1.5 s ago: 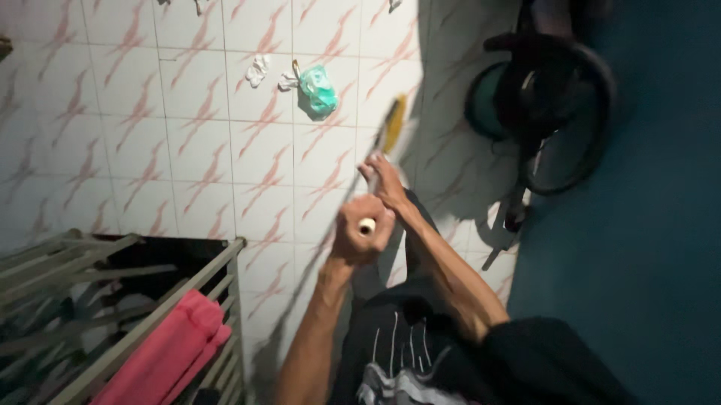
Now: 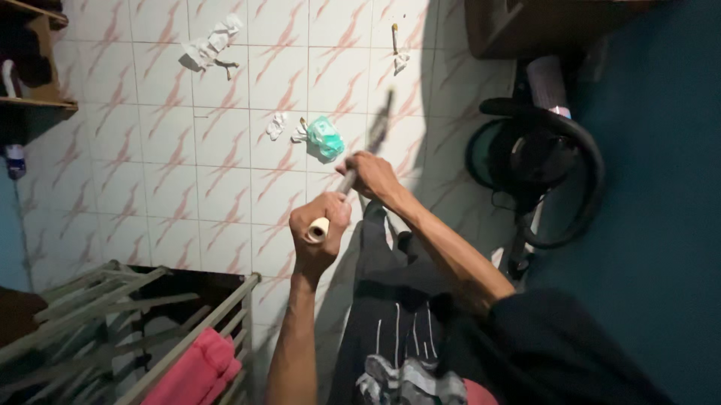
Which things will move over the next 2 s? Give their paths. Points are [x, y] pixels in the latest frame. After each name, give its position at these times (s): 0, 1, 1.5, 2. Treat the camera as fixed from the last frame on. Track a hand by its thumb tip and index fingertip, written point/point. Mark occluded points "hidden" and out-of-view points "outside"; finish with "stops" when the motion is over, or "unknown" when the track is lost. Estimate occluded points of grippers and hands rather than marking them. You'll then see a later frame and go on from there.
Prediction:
long-handled broom with yellow bristles: [351, 178] [261, 112] [305, 148] [273, 112]
left hand: [344, 208]/[340, 221] [260, 145]/[248, 158] [273, 158]/[268, 167] [273, 148]/[263, 156]
right hand: [340, 172]/[349, 173] [266, 116]/[276, 121] [323, 162]/[322, 155] [290, 118]/[293, 119]

